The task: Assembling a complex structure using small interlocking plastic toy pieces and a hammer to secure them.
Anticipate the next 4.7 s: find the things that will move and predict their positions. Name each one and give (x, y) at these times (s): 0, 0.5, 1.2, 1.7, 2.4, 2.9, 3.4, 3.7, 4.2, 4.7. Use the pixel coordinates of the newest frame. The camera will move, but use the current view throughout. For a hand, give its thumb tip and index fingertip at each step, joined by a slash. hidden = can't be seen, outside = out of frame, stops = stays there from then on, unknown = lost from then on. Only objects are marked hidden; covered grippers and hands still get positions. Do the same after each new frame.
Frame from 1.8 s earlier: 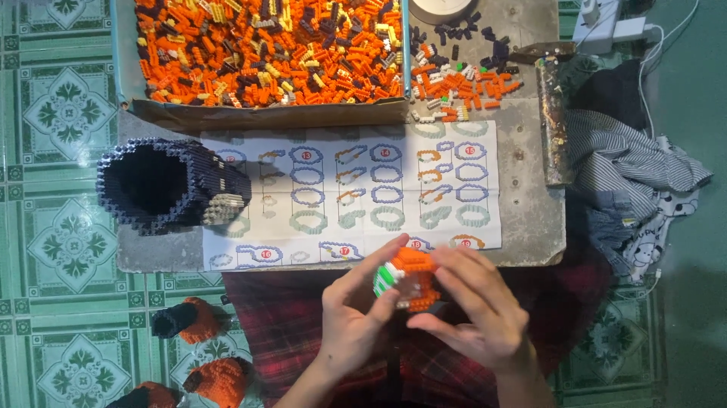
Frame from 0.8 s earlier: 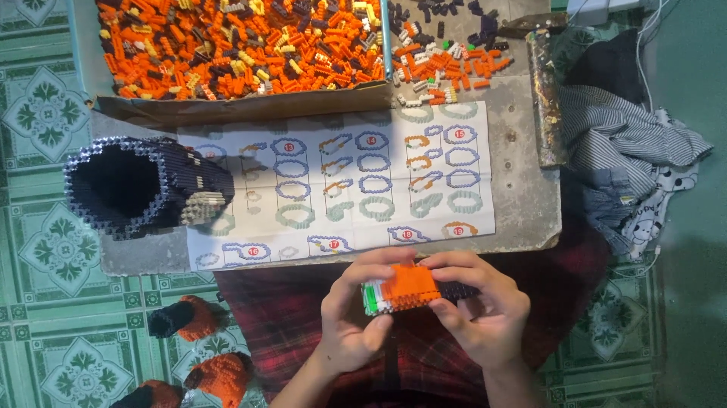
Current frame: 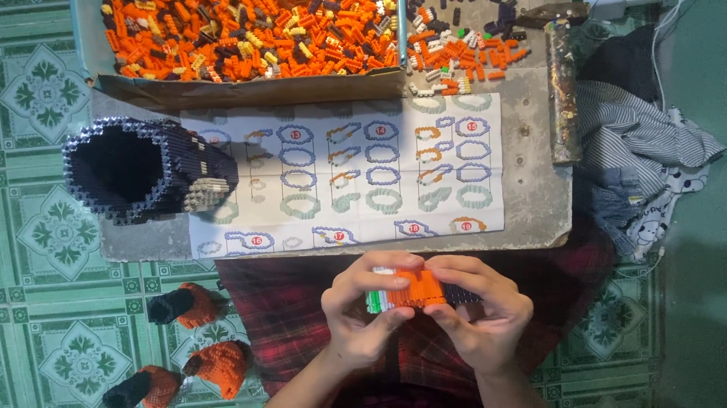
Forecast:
orange, navy, white and green block assembly: (418, 288) (423, 285) (426, 290) (434, 291) (378, 200) (373, 185) (378, 178) stops
hammer with worn handle: (562, 84) (562, 84) (562, 84) (562, 84) (562, 84) (626, 71) (450, 187) (439, 192) (429, 184) (439, 187)
left hand: (418, 317)/(407, 287) (419, 320)/(396, 282) (429, 328)/(398, 281) (432, 338)/(410, 283) (384, 199)/(370, 165) (393, 216)/(364, 149) (385, 192)/(368, 142) (383, 191)/(368, 142) (378, 186)/(361, 155) (384, 185)/(364, 152)
right hand: (423, 312)/(434, 277) (445, 302)/(445, 270) (445, 307)/(452, 277) (455, 306)/(455, 274) (546, 142)/(597, 91) (629, 154)/(647, 93) (485, 256)/(474, 210) (475, 253)/(461, 207) (468, 243)/(454, 200) (476, 255)/(464, 210)

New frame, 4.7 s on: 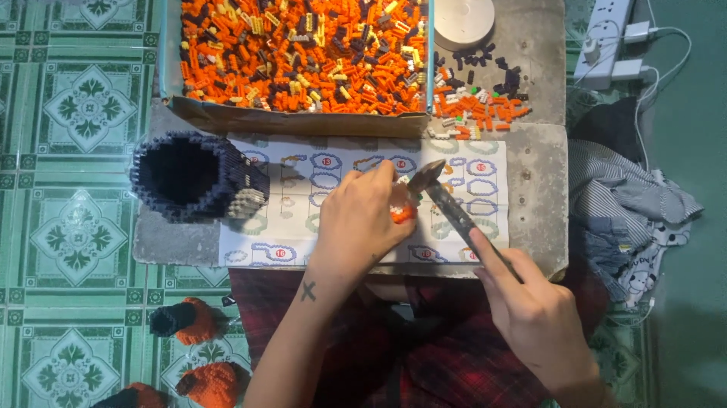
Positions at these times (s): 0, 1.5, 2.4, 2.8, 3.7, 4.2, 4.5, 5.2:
orange, navy, white and green block assembly: (402, 204) (404, 199) (404, 198) (404, 198) (396, 189) (400, 184) stops
hammer with worn handle: (453, 213) (470, 217) (462, 207) (457, 203) (494, 220) (456, 223) (455, 218) (433, 200)
left hand: (405, 211)/(389, 183) (405, 216)/(388, 181) (405, 213)/(390, 182) (407, 208)/(390, 182) (426, 226)/(389, 161) (416, 219)/(375, 162) stops
right hand: (485, 275)/(474, 233) (491, 275)/(490, 240) (490, 264)/(485, 227) (485, 257)/(480, 219) (507, 278)/(517, 235) (489, 285)/(484, 246) (487, 280)/(481, 243) (469, 257)/(461, 218)

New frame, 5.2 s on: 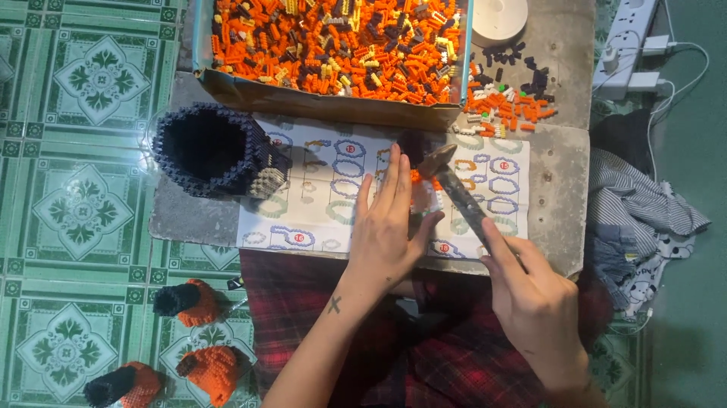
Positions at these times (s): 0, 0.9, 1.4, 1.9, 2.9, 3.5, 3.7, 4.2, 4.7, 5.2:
orange, navy, white and green block assembly: (420, 177) (429, 180) (468, 246) (491, 291) (483, 317) (472, 283) (466, 249) (449, 209) stops
hammer with worn handle: (463, 199) (557, 199) (550, 198) (586, 206) (586, 206) (586, 206) (586, 206) (562, 191) (501, 216) (499, 218)
left hand: (440, 214)/(402, 158) (433, 225)/(418, 153) (441, 291)/(472, 219) (485, 302)/(511, 267) (510, 347)/(491, 300) (488, 321)/(486, 248) (461, 270)/(464, 223) (462, 233)/(438, 169) (428, 220)/(439, 166) (429, 234)/(438, 167)
right hand: (490, 260)/(487, 220) (569, 250)/(577, 216) (552, 258)/(560, 210) (494, 311)/(507, 287) (523, 347)/(515, 328) (512, 287)/(507, 273) (524, 247)/(534, 215) (574, 234)/(586, 188) (515, 272)/(511, 227) (511, 275)/(509, 231)

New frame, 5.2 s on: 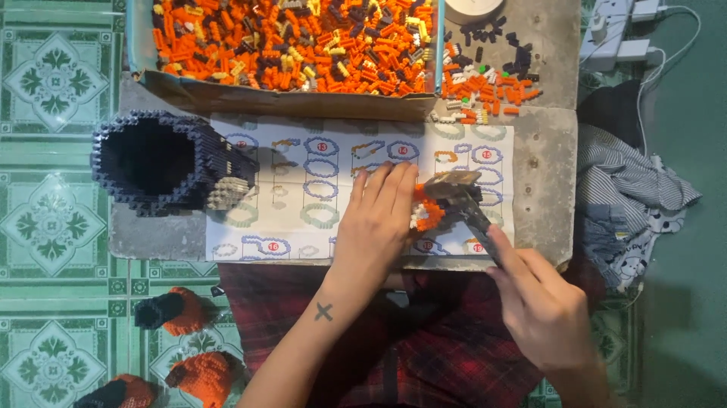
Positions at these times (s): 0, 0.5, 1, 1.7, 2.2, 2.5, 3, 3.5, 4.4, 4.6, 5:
orange, navy, white and green block assembly: (425, 207) (427, 208) (428, 204) (464, 281) (462, 311) (458, 312) (450, 294) (427, 204) stops
hammer with worn handle: (477, 220) (488, 221) (556, 210) (556, 216) (556, 216) (556, 216) (556, 216) (541, 191) (507, 203) (487, 206) (503, 211)
left hand: (408, 232)/(412, 164) (409, 225)/(412, 165) (413, 233)/(415, 168) (449, 290)/(469, 283) (477, 329)/(487, 295) (470, 321)/(476, 292) (459, 311)/(463, 270) (461, 223)/(415, 168) (405, 203)/(402, 166) (403, 203)/(401, 165) (403, 205)/(407, 169)
right hand: (494, 274)/(490, 230) (503, 276)/(500, 228) (550, 257)/(572, 210) (508, 311)/(515, 272) (484, 321)/(502, 306) (481, 312)/(495, 301) (492, 307)/(507, 286) (554, 235)/(549, 184) (516, 249)/(520, 202) (499, 253)/(496, 206) (505, 254)/(513, 207)

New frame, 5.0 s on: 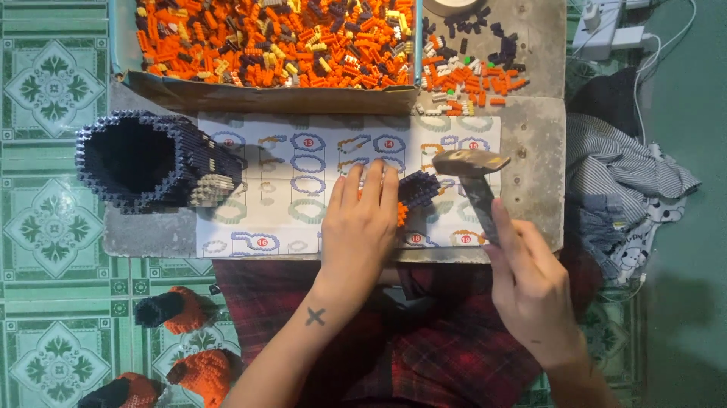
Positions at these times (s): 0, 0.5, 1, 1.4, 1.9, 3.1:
orange, navy, white and green block assembly: (407, 198) (412, 198) (413, 201) (411, 200) (413, 204) (467, 307)
hammer with worn handle: (482, 204) (475, 202) (463, 204) (462, 202) (522, 193) (553, 207)
left hand: (386, 199)/(388, 164) (398, 209)/(395, 174) (393, 208)/(393, 170) (385, 198)/(391, 167) (418, 220)/(403, 165) (471, 324)/(489, 277)
right hand: (487, 247)/(491, 200) (485, 248)/(481, 201) (477, 247)/(473, 204) (474, 248)/(471, 204) (537, 239)/(518, 194) (469, 311)/(481, 286)

